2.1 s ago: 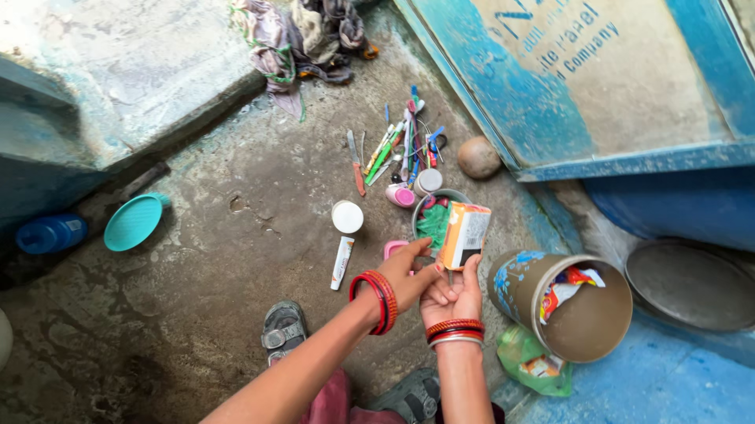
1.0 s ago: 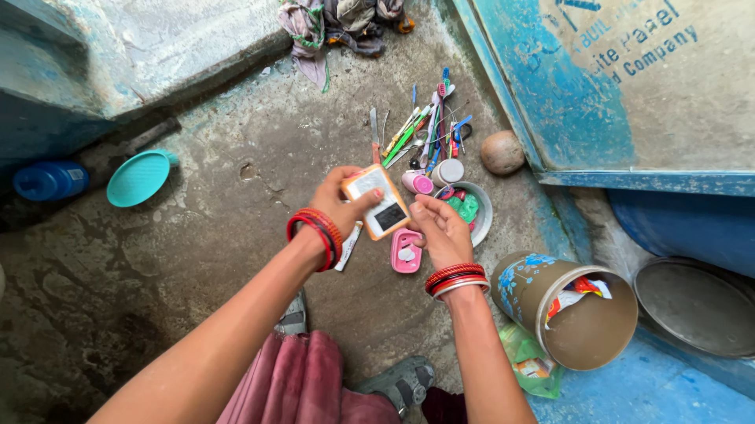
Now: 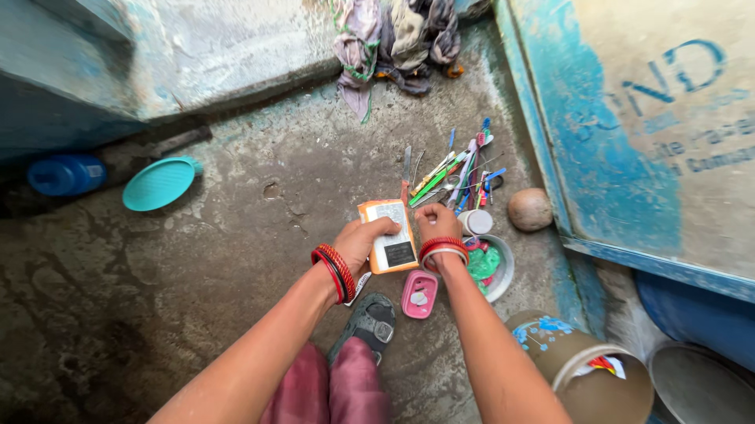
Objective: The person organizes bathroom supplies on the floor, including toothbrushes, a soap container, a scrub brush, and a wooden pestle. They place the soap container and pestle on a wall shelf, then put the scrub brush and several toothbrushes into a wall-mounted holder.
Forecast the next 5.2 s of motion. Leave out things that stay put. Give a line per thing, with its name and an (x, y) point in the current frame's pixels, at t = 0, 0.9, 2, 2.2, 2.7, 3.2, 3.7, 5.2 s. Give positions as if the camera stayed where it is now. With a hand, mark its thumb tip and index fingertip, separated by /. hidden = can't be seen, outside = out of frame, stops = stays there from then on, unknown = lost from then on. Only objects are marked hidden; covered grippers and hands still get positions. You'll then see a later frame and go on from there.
orange and white soap wrapper: (389, 236) (384, 205) (551, 209) (624, 150) (442, 180) (423, 198) (438, 199) (439, 171)
knife with orange handle: (406, 177) (400, 166) (584, 212) (679, 215) (593, 243) (519, 268) (537, 266) (481, 207)
left hand: (395, 224)/(403, 224) (398, 218)/(396, 200) (543, 228)/(589, 188) (653, 188)/(670, 110) (455, 192)/(473, 158) (434, 225)/(447, 203) (445, 231)/(462, 204) (453, 185)/(435, 149)
right hand: (420, 216)/(422, 215) (404, 187)/(408, 182) (553, 227)/(546, 224) (644, 238)/(618, 210) (575, 305)/(559, 264) (529, 291)/(528, 262) (538, 279)/(535, 250) (475, 208)/(478, 239)

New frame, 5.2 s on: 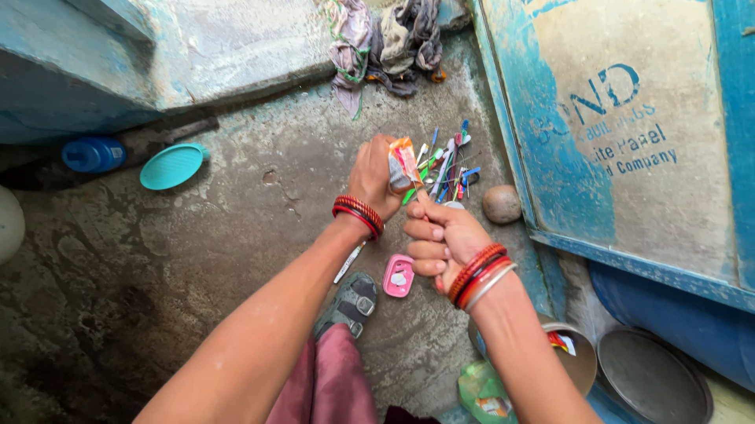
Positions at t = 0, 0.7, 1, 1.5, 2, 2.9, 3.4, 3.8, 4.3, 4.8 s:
orange and white soap wrapper: (402, 163) (405, 173) (394, 155) (404, 170) (389, 164) (397, 172) (407, 174) (414, 171) (406, 184) (419, 196)
knife with orange handle: (419, 188) (418, 183) (407, 166) (431, 175) (404, 175) (416, 187) (416, 187) (435, 211) (458, 238) (462, 208)
left hand: (414, 175)/(399, 145) (400, 203)/(391, 166) (381, 159)/(384, 132) (404, 203)/(406, 158) (403, 186)/(400, 169) (404, 200)/(391, 153) (409, 214)/(412, 188) (405, 177)/(395, 166) (425, 203)/(407, 182) (422, 193)/(430, 185)
right hand: (423, 192)/(423, 215) (419, 190)/(417, 216) (410, 172)/(406, 191) (436, 177)/(448, 204) (413, 182)/(422, 207) (421, 188)/(426, 214) (417, 193)/(415, 221) (399, 178)/(384, 194) (443, 244)/(439, 258) (432, 201)/(441, 218)

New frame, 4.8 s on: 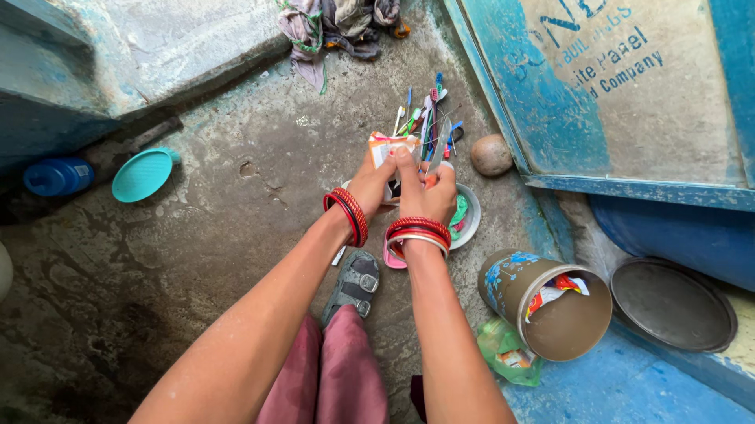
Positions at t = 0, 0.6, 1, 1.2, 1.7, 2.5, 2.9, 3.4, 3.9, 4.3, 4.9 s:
orange and white soap wrapper: (392, 153) (402, 157) (407, 185) (412, 187) (418, 199) (493, 274) (537, 256) (525, 219) (503, 209) (504, 211) (513, 215)
white soap bar: hidden (398, 158) (387, 173) (390, 173) (395, 183) (461, 250) (491, 233) (508, 247) (481, 222) (474, 217) (437, 213)
knife with orange handle: (438, 157) (435, 152) (432, 160) (437, 164) (445, 175) (527, 253) (581, 252) (557, 219) (548, 215) (542, 213) (490, 217)
left hand: (395, 149)/(403, 141) (392, 147)/(398, 148) (378, 143)/(398, 163) (388, 144)/(401, 141) (403, 187)/(420, 161) (470, 236)/(470, 235) (490, 210)/(503, 215) (522, 244)/(505, 234) (494, 220)/(476, 208) (486, 215)/(470, 204) (444, 212)/(431, 199)
right hand: (403, 154)/(418, 173) (425, 161)/(428, 162) (415, 171)/(406, 175) (419, 173)/(410, 173) (428, 194)/(420, 189) (512, 273)/(502, 277) (565, 265)/(559, 271) (540, 229)/(539, 231) (512, 210)/(518, 211) (522, 207)/(531, 216) (492, 228)/(496, 226)

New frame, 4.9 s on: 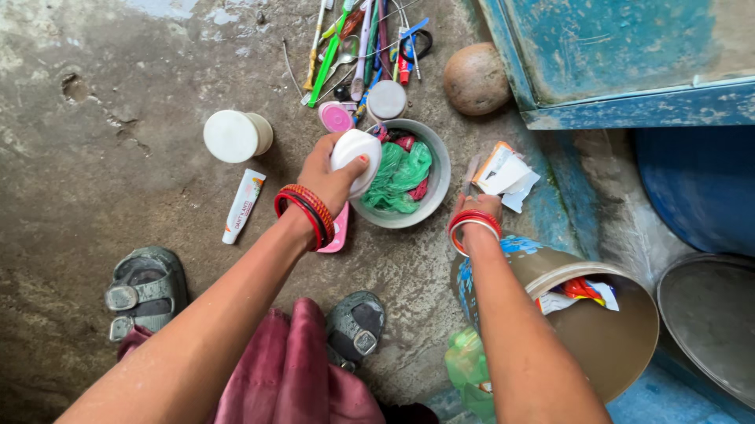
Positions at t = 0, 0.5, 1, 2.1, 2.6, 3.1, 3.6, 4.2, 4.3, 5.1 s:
white soap bar: (356, 160) (289, 211) (315, 229) (323, 221) (304, 221) (228, 207) hidden hidden hidden hidden
knife with orange handle: (471, 180) (460, 211) (460, 211) (460, 211) (460, 211) (460, 211) (460, 211) (460, 211) (460, 211) hidden
pink soap dish: (335, 230) (335, 230) (329, 210) (332, 220) (315, 220) (263, 201) outside hidden hidden hidden
left hand: (364, 159)/(350, 137) (299, 207)/(287, 196) (312, 238)/(308, 214) (300, 232)/(305, 207) (288, 231)/(290, 206) (225, 219)/(226, 179) outside unknown
right hand: (473, 196)/(480, 194) (369, 241)/(377, 223) (333, 233)/(338, 219) (349, 217)/(351, 209) (317, 219)/(334, 206) (254, 206)/(290, 181) outside unknown

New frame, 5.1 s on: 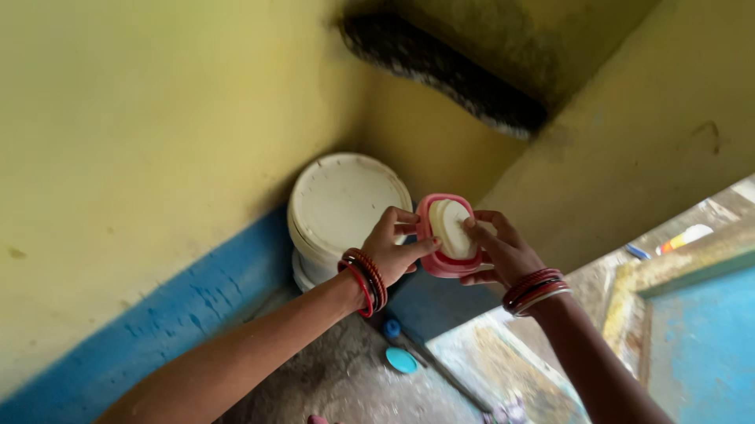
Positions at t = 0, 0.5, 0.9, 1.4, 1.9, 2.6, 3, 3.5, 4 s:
white soap bar: (453, 228) (476, 127) (491, 73) (510, 74) (521, 82) (529, 68) (531, 75) hidden hidden
pink soap dish: (448, 237) (470, 142) (484, 93) (504, 90) (515, 97) (519, 84) (523, 90) hidden hidden
left hand: (438, 240)/(415, 226) (457, 136)/(444, 125) (471, 77)/(476, 77) (491, 86)/(498, 87) (506, 90)/(509, 82) (494, 105)/(491, 85) (453, 225)/(458, 212) (474, 348)/(485, 337) outside
right hand: (470, 222)/(468, 219) (492, 121)/(483, 132) (510, 76)/(499, 88) (518, 89)/(510, 93) (518, 111)/(529, 99) (508, 114)/(539, 82) (489, 205)/(508, 184) (509, 340)/(510, 329) outside

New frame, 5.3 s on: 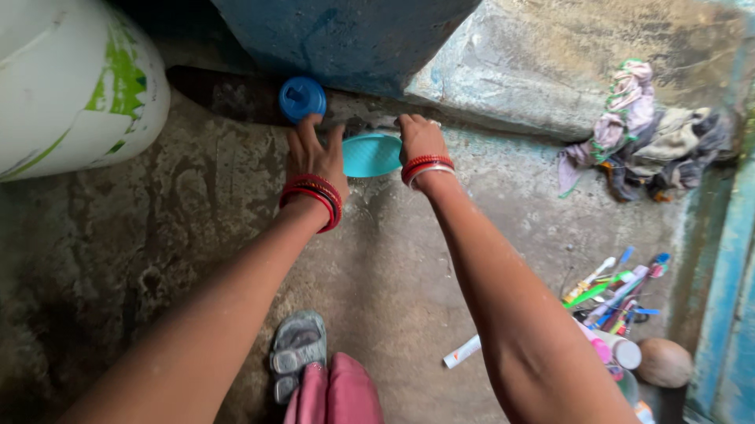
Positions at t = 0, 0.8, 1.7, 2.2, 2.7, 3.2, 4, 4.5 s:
dark wooden pestle (paddle): (265, 101) (320, 145) (597, 252) outside outside hidden hidden hidden
blue plastic bottle: (302, 99) (360, 164) (474, 265) (474, 267) stops
teal oval scrub brush: (370, 155) (382, 205) (386, 246) stops
left hand: (326, 172)/(337, 128) (366, 186)/(377, 155) (464, 288)/(487, 255) (535, 297)/(551, 237) (641, 341)/(690, 263) unknown
right hand: (407, 134)/(398, 124) (440, 177)/(435, 173) (689, 286)/(699, 286) outside outside unknown

